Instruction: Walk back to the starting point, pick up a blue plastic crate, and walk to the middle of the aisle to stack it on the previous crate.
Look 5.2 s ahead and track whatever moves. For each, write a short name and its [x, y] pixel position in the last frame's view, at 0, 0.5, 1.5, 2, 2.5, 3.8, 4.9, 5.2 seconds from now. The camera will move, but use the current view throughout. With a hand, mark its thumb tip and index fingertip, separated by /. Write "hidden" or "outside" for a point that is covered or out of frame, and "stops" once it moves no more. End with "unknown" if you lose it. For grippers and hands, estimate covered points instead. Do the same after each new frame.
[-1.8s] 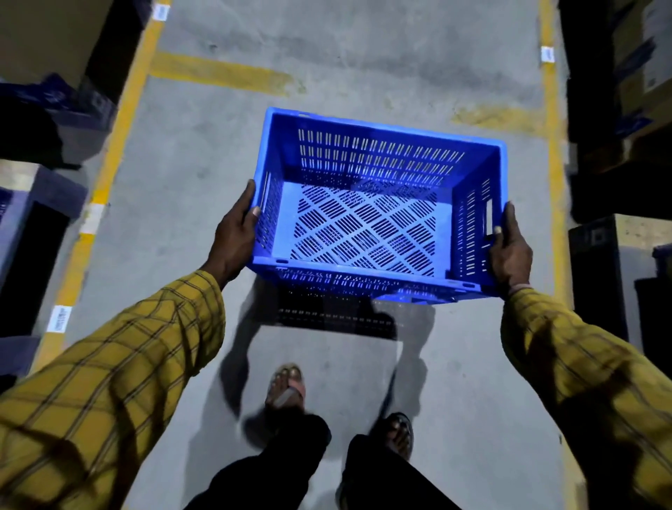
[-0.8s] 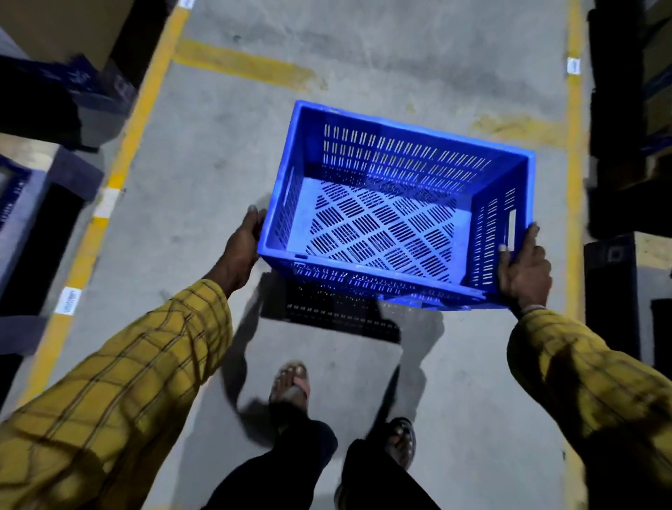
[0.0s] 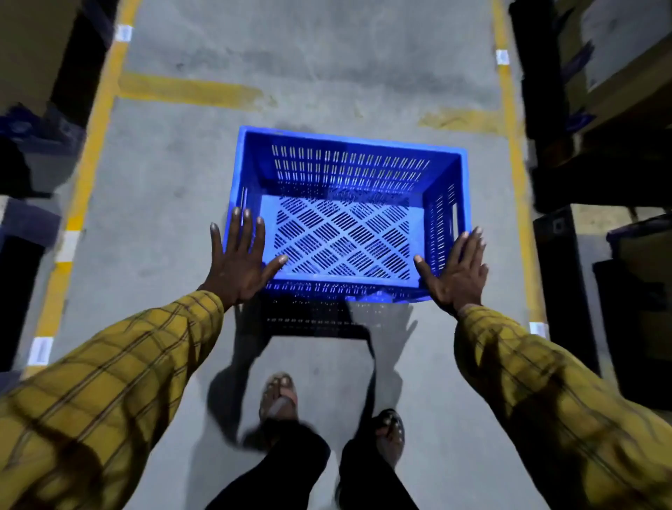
left hand: [283, 264]/[260, 228] [322, 293]/[297, 223] unknown
right hand: [418, 259]/[465, 237] [495, 325]/[549, 289] unknown

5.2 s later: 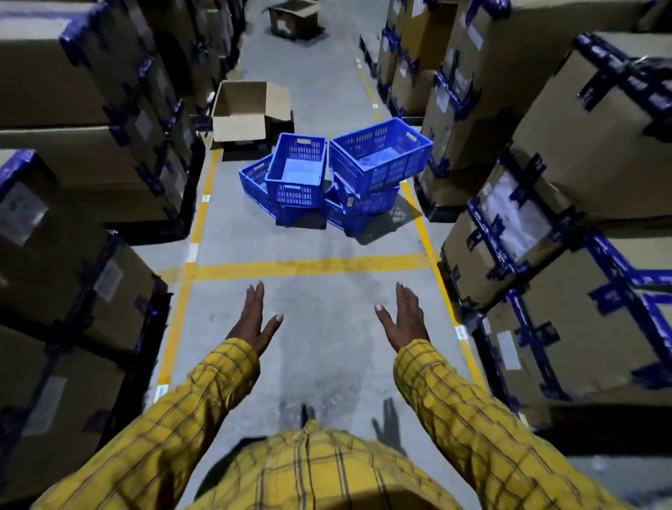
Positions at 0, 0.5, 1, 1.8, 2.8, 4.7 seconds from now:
stained blue plastic crate with slotted bottom: [380, 154] [380, 154] [380, 154] [380, 154] [377, 152] [313, 103]
left hand: [279, 316]/[256, 282] [292, 217]/[274, 196] [319, 146]/[309, 128] [360, 130]/[347, 125] [359, 151]/[341, 144] [277, 95]/[270, 119]
right hand: [379, 307]/[399, 284] [365, 209]/[381, 196] [368, 144]/[384, 139] [399, 104]/[409, 98] [403, 136]/[404, 125] [341, 73]/[328, 54]

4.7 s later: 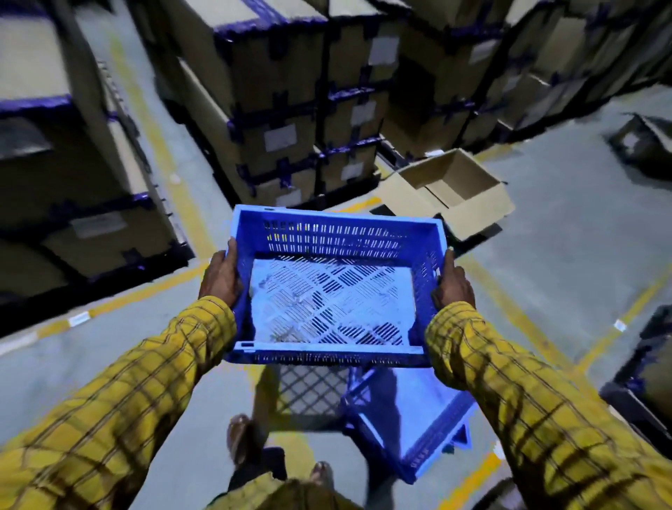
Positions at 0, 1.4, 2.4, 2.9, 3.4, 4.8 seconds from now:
stained blue plastic crate with slotted bottom: [336, 288] outside outside outside hidden hidden
left hand: [239, 244]/[232, 256] outside unknown
right hand: [439, 292]/[452, 249] outside outside outside unknown

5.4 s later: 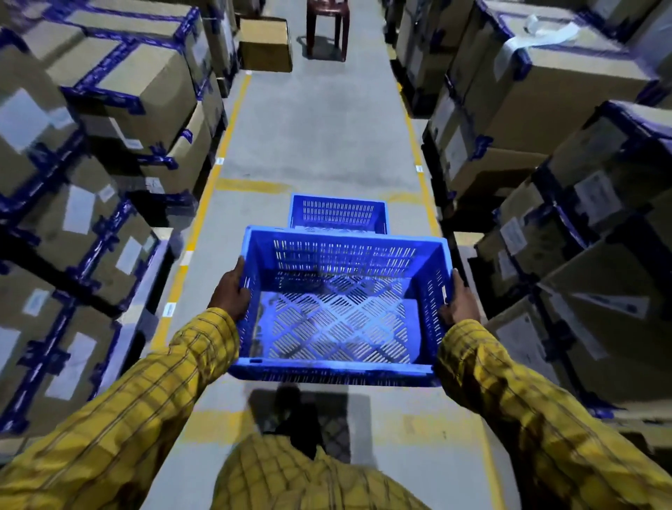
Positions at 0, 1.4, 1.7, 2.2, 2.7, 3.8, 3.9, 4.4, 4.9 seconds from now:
stained blue plastic crate with slotted bottom: [342, 307] [346, 192] [345, 191] [345, 189] [345, 191] [346, 189] [346, 191] stops
left hand: [243, 289]/[238, 256] [297, 187]/[294, 176] [295, 185]/[292, 178] [296, 183]/[293, 175] [292, 186]/[290, 177] [300, 197]/[292, 182] [301, 200]/[293, 186] [314, 214]/[304, 199] [309, 217]/[304, 208]
right hand: [444, 307]/[457, 271] [395, 200]/[402, 186] [396, 196]/[401, 183] [396, 193]/[401, 181] [397, 199]/[400, 182] [392, 209]/[404, 190] [389, 211]/[402, 194] [375, 212]/[399, 203] [381, 217]/[403, 209]

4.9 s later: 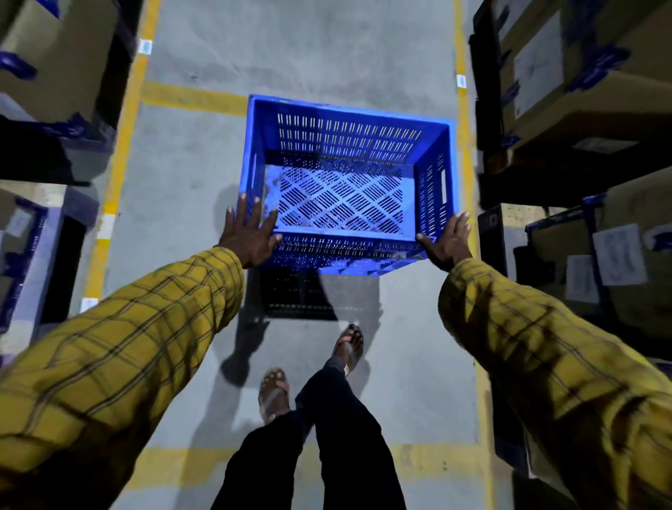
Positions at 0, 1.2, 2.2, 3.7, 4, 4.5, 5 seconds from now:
stained blue plastic crate with slotted bottom: [344, 181] [340, 182] [342, 199] [342, 199] [342, 199] [342, 199] hidden
left hand: [279, 233]/[271, 207] [258, 240]/[265, 225] [285, 247]/[272, 207] [380, 425]/[419, 353] outside outside unknown
right hand: [417, 237]/[457, 219] [414, 240]/[449, 216] [404, 234]/[449, 221] outside outside outside unknown

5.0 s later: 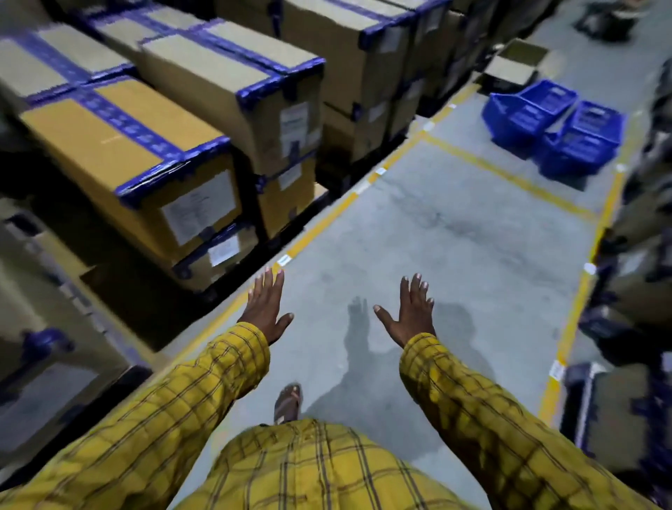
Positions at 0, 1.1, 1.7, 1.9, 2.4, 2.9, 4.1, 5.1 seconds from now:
left hand: [290, 314]/[276, 273] [480, 169]/[486, 140] [520, 117]/[524, 95] [531, 99]/[535, 79] [555, 77]/[561, 58] [595, 58]/[599, 41] [628, 57]/[637, 47] [593, 109]/[606, 103]
right hand: [377, 307]/[406, 278] [545, 195]/[582, 189] [592, 132]/[624, 128] [599, 112]/[629, 110] [619, 83]/[642, 87] [641, 65]/[663, 63] [641, 70]/[654, 77] [594, 127]/[609, 133]

